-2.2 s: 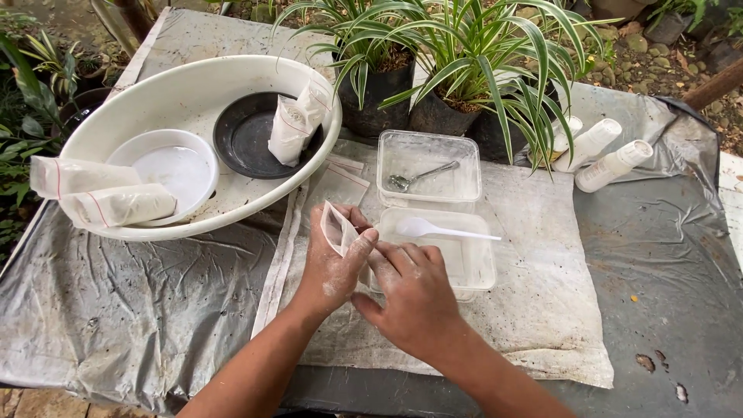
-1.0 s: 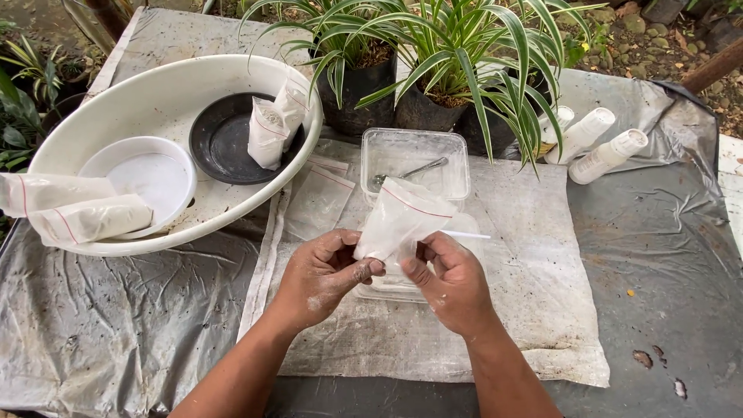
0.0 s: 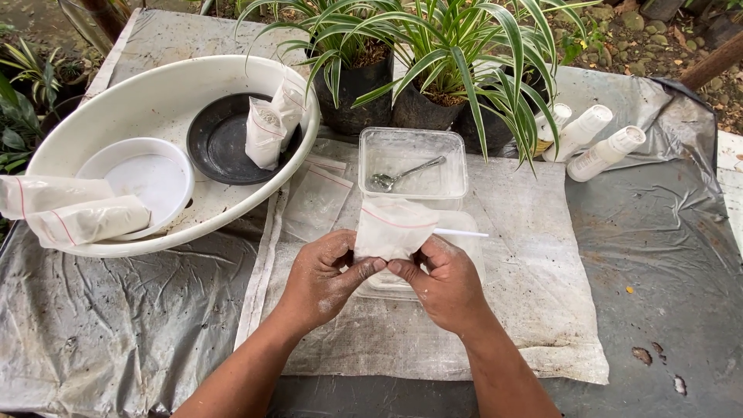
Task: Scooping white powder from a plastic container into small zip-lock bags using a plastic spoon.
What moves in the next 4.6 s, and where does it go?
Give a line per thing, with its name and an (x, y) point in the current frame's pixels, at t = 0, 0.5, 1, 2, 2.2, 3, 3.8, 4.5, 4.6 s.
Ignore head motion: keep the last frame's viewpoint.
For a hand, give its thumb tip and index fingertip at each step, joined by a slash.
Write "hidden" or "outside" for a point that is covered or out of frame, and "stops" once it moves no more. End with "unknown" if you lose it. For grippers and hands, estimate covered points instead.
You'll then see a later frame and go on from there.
small zip-lock bag with red stripe: (394, 229) (406, 227) (406, 235) (409, 243) (407, 248) (399, 256) (390, 273) stops
small zip-lock bag with red stripe: (317, 202) (317, 202) (317, 202) (317, 202) (317, 202) (317, 202) (325, 195) (362, 195) (356, 198)
left hand: (380, 259)/(375, 252) (374, 250)/(375, 246) (378, 253)/(373, 249) (325, 220)/(318, 217) (331, 216)/(317, 207) (383, 254)/(389, 250) (320, 221)/(313, 217) (356, 222)/(352, 222) (362, 221)/(350, 218)
right hand: (384, 260)/(392, 259) (400, 253)/(401, 246) (399, 249)/(404, 251) (405, 254)/(415, 220) (402, 259)/(410, 236) (399, 268)/(400, 262) (399, 294)/(403, 274) (391, 212)/(392, 199) (385, 208)/(386, 188)

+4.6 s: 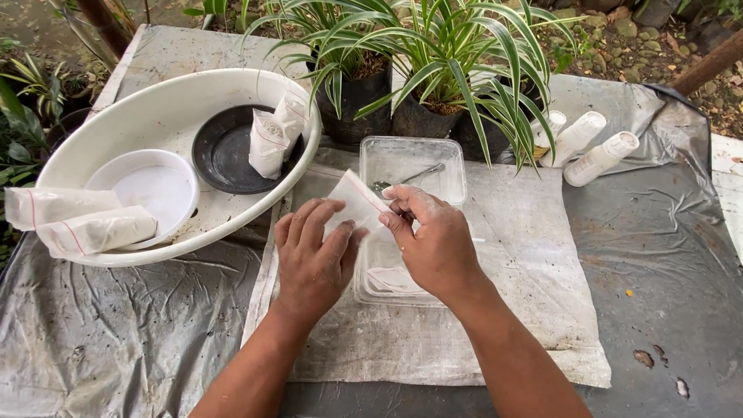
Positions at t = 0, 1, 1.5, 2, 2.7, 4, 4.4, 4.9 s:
small zip-lock bag with red stripe: (358, 206) (355, 219) (357, 216) (357, 215) (349, 216) (354, 215) (357, 211) (345, 244)
left hand: (364, 228)/(353, 225) (336, 227)/(336, 235) (340, 225)/(340, 232) (339, 226)/(337, 231) (317, 220)/(321, 220) (355, 244)/(360, 237) (367, 253)/(336, 198) (337, 243)/(339, 236)
right hand: (386, 214)/(387, 196) (375, 223)/(368, 222) (372, 215)/(373, 224) (369, 220)/(367, 222) (377, 217)/(375, 213) (385, 248)/(374, 249) (387, 256)/(380, 262) (326, 300)/(345, 271)

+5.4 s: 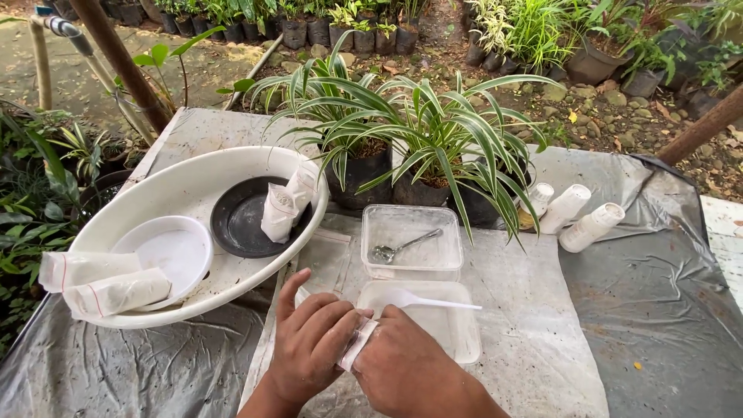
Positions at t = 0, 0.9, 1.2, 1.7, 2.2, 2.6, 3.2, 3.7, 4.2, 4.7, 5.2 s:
small zip-lock bag with red stripe: (381, 348) (381, 348) (381, 348) (381, 348) (381, 348) (389, 349) (382, 362) (383, 351) (394, 315) (409, 291) (409, 298)
small zip-lock bag with red stripe: (352, 338) (352, 326) (350, 319) (357, 331) (327, 301) (346, 332) (352, 329) (346, 321) (326, 304) (326, 304) (348, 318)
left hand: (355, 322)/(360, 318) (354, 317)/(357, 306) (352, 311)/(357, 302) (353, 318)/(362, 310) (357, 306)/(351, 304) (378, 352)/(367, 336) (370, 342)/(368, 336) (373, 326)/(368, 329) (359, 300)/(352, 308) (357, 298)/(354, 305) (384, 336)/(365, 268)
right hand: (361, 362)/(356, 364) (362, 346)/(361, 358) (366, 341)/(361, 349) (327, 379)/(346, 350) (390, 388)/(391, 369) (385, 364)/(392, 353) (401, 383)/(406, 390) (412, 367)/(378, 353) (399, 323)/(415, 331) (412, 289)/(415, 272) (405, 284)/(424, 311)

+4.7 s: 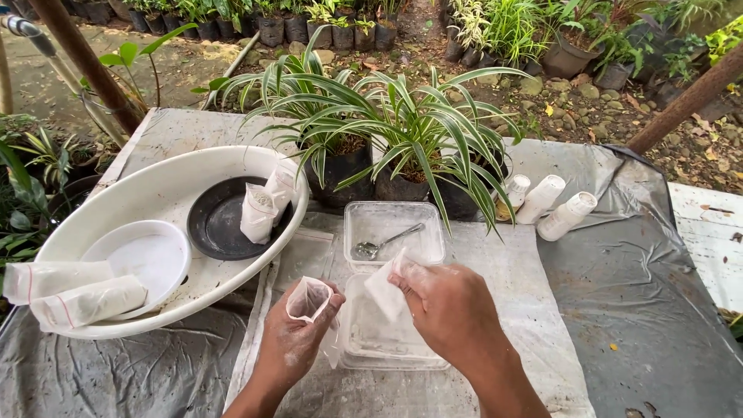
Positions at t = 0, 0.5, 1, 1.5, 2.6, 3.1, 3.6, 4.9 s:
small zip-lock bag with red stripe: (389, 286) (382, 291) (373, 300) (361, 298) (366, 299) (361, 296) (355, 304) (363, 296)
small zip-lock bag with red stripe: (310, 303) (333, 317) (329, 328) (314, 316) (307, 315) (303, 311) stops
left hand: (341, 296)/(338, 303) (369, 332)/(348, 265) (357, 344)/(353, 276) (331, 304)/(340, 271) (327, 303)/(336, 279) (320, 295)/(336, 288) (321, 295)/(331, 283) (316, 286)/(340, 282)
right hand: (396, 284)/(398, 268) (388, 280)/(408, 305) (385, 292)/(389, 317) (378, 339)/(360, 318) (377, 323)/(360, 310) (384, 316)/(396, 348) (370, 343)/(340, 325) (377, 317)/(388, 322)

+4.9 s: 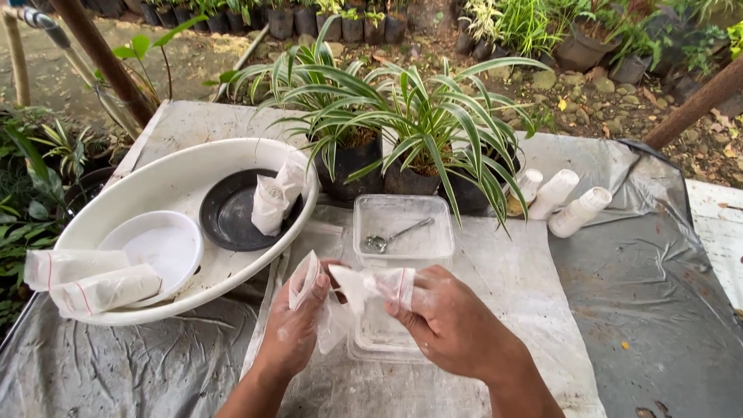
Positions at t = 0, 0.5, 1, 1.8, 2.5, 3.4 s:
small zip-lock bag with red stripe: (371, 287) (361, 297) (348, 299) (361, 286) (343, 299) (350, 314)
small zip-lock bag with red stripe: (312, 295) (287, 291) (279, 288) (303, 292) (282, 285) (301, 289)
left hand: (325, 276)/(349, 273) (314, 277)/(316, 276) (302, 273)/(305, 274) (320, 279)/(340, 269) (309, 272)/(308, 271) (329, 282)/(324, 278)
right hand: (386, 308)/(396, 314) (379, 323)/(371, 316) (367, 330)/(372, 329) (381, 310)/(394, 315) (367, 325)/(359, 320) (355, 333)/(358, 317)

